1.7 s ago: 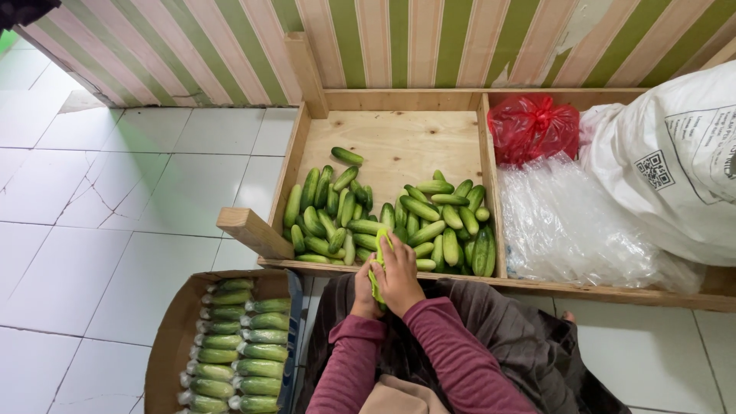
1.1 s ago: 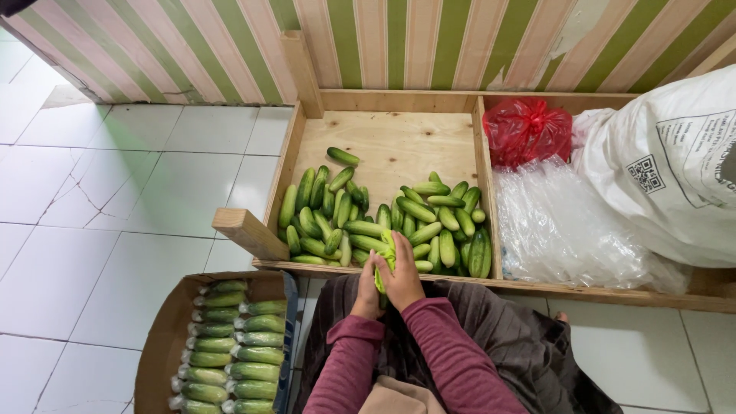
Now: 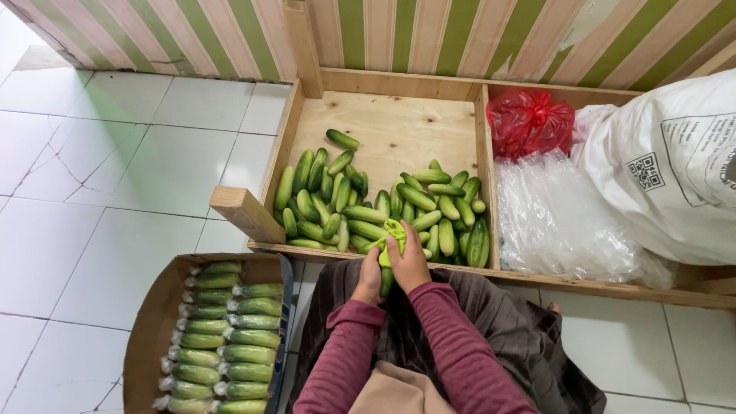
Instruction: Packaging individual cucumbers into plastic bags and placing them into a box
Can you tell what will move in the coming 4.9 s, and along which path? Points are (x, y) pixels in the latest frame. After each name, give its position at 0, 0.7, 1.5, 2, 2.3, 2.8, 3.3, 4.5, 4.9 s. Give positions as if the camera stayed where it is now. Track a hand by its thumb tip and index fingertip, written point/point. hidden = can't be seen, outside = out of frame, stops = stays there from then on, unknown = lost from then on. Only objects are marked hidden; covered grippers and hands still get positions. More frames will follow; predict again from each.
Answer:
lime green cloth: (391, 237) (372, 249) (367, 249) (377, 261) (376, 253) (393, 260) (379, 262) (377, 270) (377, 267)
left hand: (380, 242)/(391, 241) (373, 236)/(381, 237) (372, 241)/(380, 241) (378, 239)/(386, 240) (382, 246)/(395, 245) (395, 249)/(402, 250) (393, 253)/(399, 248) (380, 249)/(391, 252) (375, 243)/(381, 246)
right hand: (387, 236)/(400, 218) (365, 273)/(372, 241) (368, 277)/(366, 246) (379, 256)/(388, 227) (370, 273)/(377, 244) (403, 241)/(410, 232) (372, 267)/(384, 243) stops

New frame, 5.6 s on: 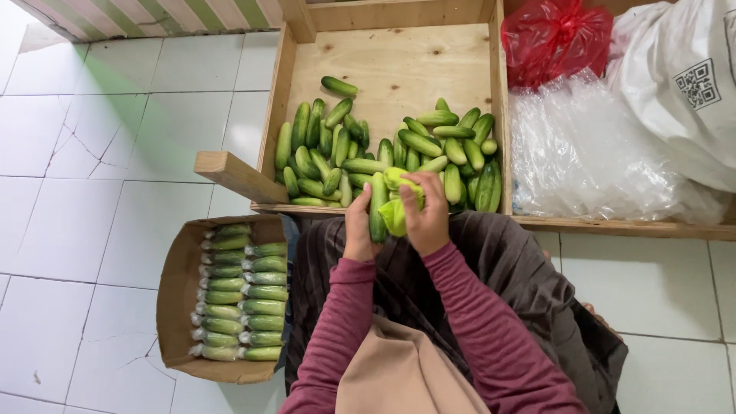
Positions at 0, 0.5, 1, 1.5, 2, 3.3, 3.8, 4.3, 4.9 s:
lime green cloth: (398, 200) (392, 175) (418, 193) (405, 213) (387, 219) (411, 212) (378, 230) (375, 234) (383, 246)
green cucumber: (377, 208) (386, 219) (385, 208) (392, 222) hidden (398, 223) (369, 220) (366, 208) (370, 230)
left hand: (373, 181)/(384, 182) (382, 188)/(390, 191) (381, 184)/(389, 182) (390, 191)/(397, 192) (372, 193)/(379, 191) (392, 200)/(400, 203) (361, 187)/(368, 185) (355, 194)/(365, 197) (362, 196)/(372, 199)
right hand: (402, 185)/(401, 178) (392, 192)/(384, 174) (440, 177)/(425, 177) (406, 194)/(400, 185) (387, 210)/(380, 203) (420, 183)/(412, 178) (377, 216)/(373, 213) (368, 227)/(367, 225) (371, 225)/(370, 219)

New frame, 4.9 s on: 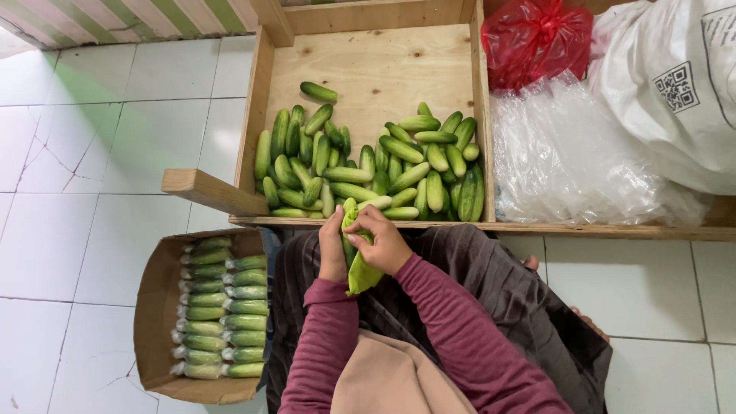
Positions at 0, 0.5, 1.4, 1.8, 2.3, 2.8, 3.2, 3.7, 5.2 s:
lime green cloth: (359, 259) (360, 254) (416, 199) stops
green cucumber: (350, 239) (351, 246) (427, 232) (510, 261) (524, 258) stops
clear plastic bag: hidden hidden hidden hidden hidden hidden hidden (511, 141) (500, 81)
left hand: (341, 205)/(351, 207) (347, 207)/(355, 213) (418, 211)/(415, 207) (523, 181)/(518, 181) (600, 160)/(588, 142) (545, 149)/(543, 154) (493, 160)/(497, 160) (516, 149)/(507, 144) (500, 103)/(492, 114)
right hand: (348, 236)/(347, 230) (350, 239)/(350, 233) (411, 246)/(422, 223) (496, 269)/(500, 257) (508, 263)/(510, 259) stops

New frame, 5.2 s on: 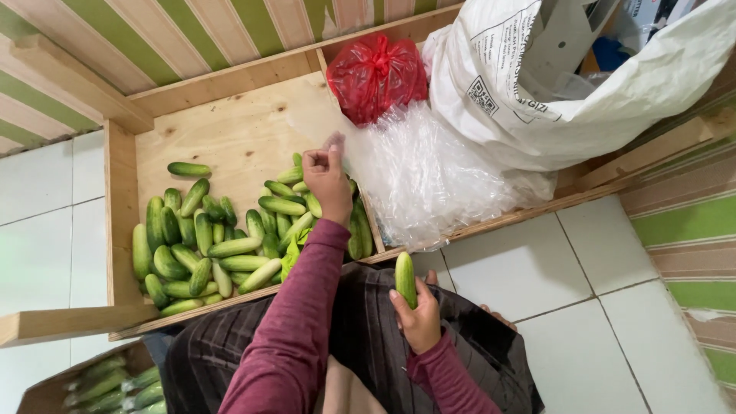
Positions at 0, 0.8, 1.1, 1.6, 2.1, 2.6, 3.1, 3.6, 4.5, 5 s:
green cucumber: (405, 282) (393, 278) (321, 273) (242, 350) (243, 363) (249, 353) (216, 366) (263, 364) (217, 365) (247, 353)
clear plastic bag: (324, 132) (266, 293) (256, 322) (249, 347) (256, 370) (267, 398) outside (254, 381) (199, 322) (260, 318)
left hand: (333, 150)/(328, 162) (236, 276)/(239, 272) (248, 311)/(240, 308) (241, 341)/(235, 335) (253, 356)/(248, 340) (275, 369)/(267, 339) (246, 381)/(242, 353) (286, 388)/(279, 343) (229, 345)/(227, 343) (284, 356)/(274, 348)
right hand: (392, 292)/(396, 294) (387, 277)/(382, 266) (328, 296)/(326, 266) (251, 368)/(261, 330) (252, 375)/(258, 330) (226, 377)/(225, 325) (236, 380)/(236, 385) (237, 384)/(240, 388) (286, 375)/(280, 372) (266, 338)/(264, 305)

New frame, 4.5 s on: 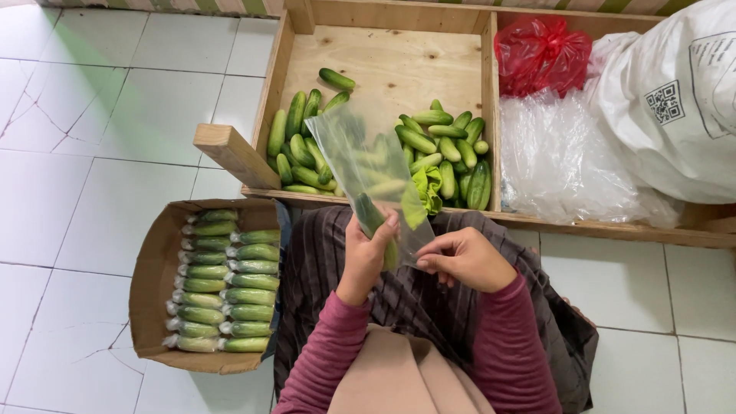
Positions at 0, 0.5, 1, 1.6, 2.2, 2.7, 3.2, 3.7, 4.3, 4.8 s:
green cucumber: (376, 230) (400, 232) (403, 236) (391, 232) (400, 234) (389, 238) (391, 235) (386, 228) (380, 251) (407, 272)
clear plastic bag: (370, 190) (423, 206) (431, 215) (387, 189) (384, 190) (377, 190) (380, 189) (367, 182) (356, 202) (416, 222)
left hand: (395, 216)/(388, 216) (435, 245)/(424, 236) (438, 247)/(428, 239) (403, 215)/(405, 209) (403, 210)/(406, 211) (378, 212)/(402, 208) (389, 214)/(400, 206) (402, 216)/(384, 204) (352, 203)/(379, 187) (425, 249)/(426, 211)
right hand: (422, 264)/(417, 260) (425, 224)/(427, 198) (508, 163)/(502, 151) (419, 239)/(417, 223) (414, 239)/(419, 220) (398, 249)/(400, 229) (401, 247)/(403, 224) (391, 254)/(399, 217) (390, 268)/(386, 246) (415, 222)/(424, 205)

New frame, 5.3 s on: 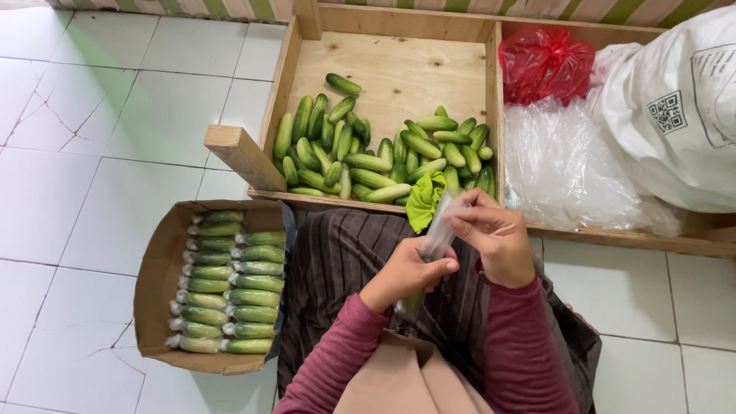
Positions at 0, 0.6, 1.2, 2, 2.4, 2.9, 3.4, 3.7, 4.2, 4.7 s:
green cucumber: (412, 293) (407, 303) (440, 276) (486, 240) (443, 214) (423, 220) (419, 233) (416, 242) (420, 258) (428, 252)
clear plastic bag: (435, 241) (446, 248) (441, 236) (482, 238) (439, 211) (418, 212) (409, 210) (417, 233) (421, 250) (428, 244)
left hand: (456, 261)/(450, 261) (452, 256)/(439, 279) (428, 244)/(426, 236) (442, 212)/(438, 209) (428, 199)/(419, 198) (416, 201)/(407, 203) (415, 205)/(409, 205) (428, 217)/(421, 215) (433, 226)/(426, 225) (436, 222)/(430, 219)
right hand: (446, 218)/(444, 217) (443, 226)/(444, 227) (479, 230)/(477, 228) (453, 210)/(454, 207) (418, 218)/(420, 213) (409, 223)/(409, 220) (415, 220)/(413, 222) (428, 218)/(427, 223) (435, 224)/(440, 227) (434, 227)/(441, 222)

